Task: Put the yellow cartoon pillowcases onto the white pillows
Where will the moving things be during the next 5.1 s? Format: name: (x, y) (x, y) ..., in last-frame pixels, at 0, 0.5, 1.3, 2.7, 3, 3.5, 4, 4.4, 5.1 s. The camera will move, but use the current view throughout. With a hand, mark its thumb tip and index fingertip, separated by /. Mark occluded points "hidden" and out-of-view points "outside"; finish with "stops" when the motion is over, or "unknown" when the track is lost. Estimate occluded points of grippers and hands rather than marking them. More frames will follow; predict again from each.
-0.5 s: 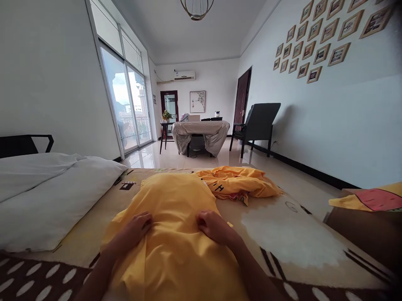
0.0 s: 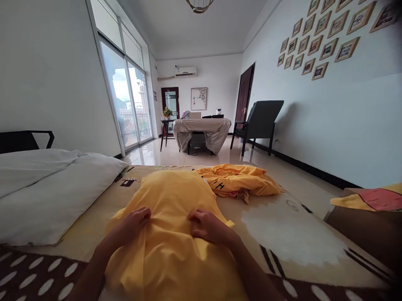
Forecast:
yellow cartoon pillowcase with carrot print: (171, 232) (172, 233) (174, 231) (175, 229) (174, 229) (170, 228) (174, 231) (169, 201) (179, 207)
left hand: (149, 216)/(147, 223) (152, 218)/(151, 224) (158, 212)/(156, 219) (159, 236)/(165, 239) (160, 229)/(163, 232) (156, 246)/(156, 250) (164, 288)/(167, 294) (131, 216)/(134, 219) unknown
right hand: (194, 235)/(189, 223) (191, 231)/(192, 231) (193, 224)/(190, 228) (193, 290)/(190, 283) (189, 293)/(193, 285) (187, 241)/(186, 226) (181, 295)/(182, 295) (212, 215)/(202, 205) (260, 204)/(258, 195)

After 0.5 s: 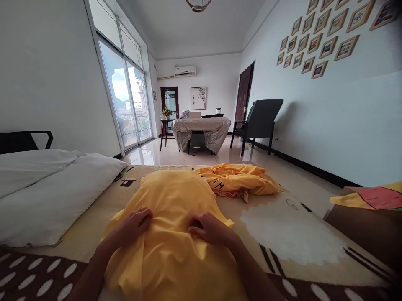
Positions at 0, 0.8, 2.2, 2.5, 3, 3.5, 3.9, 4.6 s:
yellow cartoon pillowcase with carrot print: (171, 232) (173, 231) (174, 228) (173, 228) (169, 228) (173, 231) (168, 201) (178, 207)
left hand: (152, 217)/(150, 224) (157, 212)/(156, 218) (158, 236)/(164, 239) (159, 228)/(163, 232) (155, 246)/(155, 250) (163, 288)/(166, 294) (130, 216)/(133, 219) unknown
right hand: (191, 230)/(191, 231) (193, 224)/(189, 228) (192, 290)/(189, 283) (189, 293)/(192, 284) (187, 240)/(185, 226) (181, 295)/(182, 295) (211, 215)/(202, 204) (259, 203)/(258, 194)

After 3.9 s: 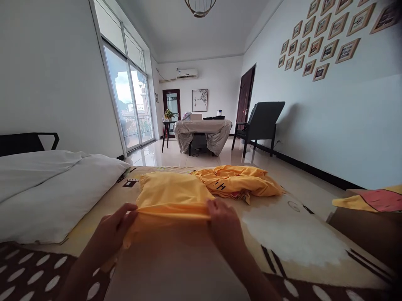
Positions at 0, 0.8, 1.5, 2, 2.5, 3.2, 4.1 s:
white pillow: (176, 263) (176, 263) (176, 263) (176, 263) (170, 281) (163, 228) (170, 208)
yellow cartoon pillowcase with carrot print: (171, 201) (179, 206) (175, 184) (167, 187) (160, 195) stops
right hand: (213, 215)/(204, 205) (260, 203)/(258, 195) (217, 195)/(227, 175) (212, 189)/(209, 170) (247, 269)/(221, 241) unknown

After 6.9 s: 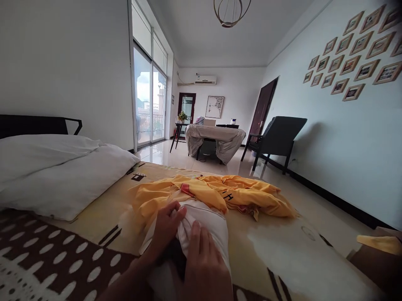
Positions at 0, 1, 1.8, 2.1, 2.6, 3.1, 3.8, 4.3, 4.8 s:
white pillow: (192, 238) (214, 252) (203, 260) (201, 266) (197, 271) (193, 278) (196, 270) (193, 279) (201, 264)
yellow cartoon pillowcase with carrot print: (173, 192) (173, 192) (173, 192) (173, 192) (173, 192) (184, 200) (183, 199) (180, 201) (189, 197)
left hand: (185, 208)/(178, 217) (178, 221)/(188, 215) (180, 222)/(186, 217) unknown
right hand: (181, 254)/(191, 225) (245, 260)/(250, 245) (210, 219)/(214, 214) (208, 226)/(207, 224) (195, 228)/(198, 227) (188, 241)/(187, 239) (202, 230)/(199, 228) (191, 231)/(186, 216) (208, 215)/(204, 210)

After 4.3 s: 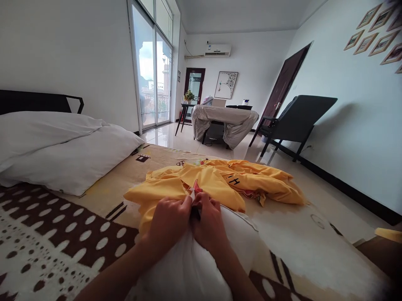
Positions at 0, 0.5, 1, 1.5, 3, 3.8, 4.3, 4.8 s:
white pillow: (195, 259) (203, 247) (211, 238) (209, 241) (214, 244) (216, 221) (219, 215) (224, 216)
yellow cartoon pillowcase with carrot print: (182, 186) (191, 182) (195, 176) (193, 179) (187, 180) (178, 181) (194, 172) (193, 172)
left hand: (183, 205)/(185, 210) (186, 202)/(192, 200) (190, 197)/(194, 188) (187, 207)/(189, 204) (195, 206)/(192, 203) (186, 199)/(184, 209) (189, 197)/(192, 198) (178, 185)/(183, 180)
right hand: (194, 214)/(189, 199) (213, 200)/(209, 194) (227, 192)/(228, 189) (221, 196)/(222, 191) (243, 195)/(244, 184) (182, 218)/(176, 212) (229, 191)/(227, 179) (229, 192)/(224, 189)

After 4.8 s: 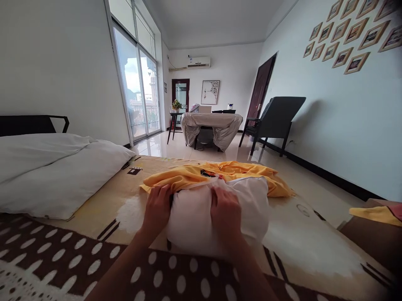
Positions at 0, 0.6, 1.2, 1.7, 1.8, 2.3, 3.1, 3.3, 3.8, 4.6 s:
white pillow: (214, 217) (224, 219) (223, 219) (231, 206) (234, 206) (228, 204) (205, 220) (206, 220) (202, 226) (158, 258)
yellow cartoon pillowcase with carrot print: (182, 178) (182, 178) (176, 181) (184, 181) (188, 183) (182, 182) (167, 184) (166, 186) (162, 186) (161, 200)
left hand: (168, 194)/(173, 188) (174, 201)/(178, 194) (173, 201)/(177, 200) (190, 213)/(190, 220) (197, 220)/(197, 227) (190, 211)/(191, 217) (176, 209)/(184, 200) (184, 208)/(191, 190) (182, 208)/(189, 194) (159, 194)/(158, 196)
right hand: (216, 194)/(212, 191) (185, 225)/(179, 209) (178, 233)/(176, 214) (196, 203)/(194, 196) (199, 203)/(195, 198) (207, 211)/(198, 206) (200, 217)/(207, 205) (198, 219)/(205, 203) (225, 187)/(227, 187) (156, 265)/(141, 249)

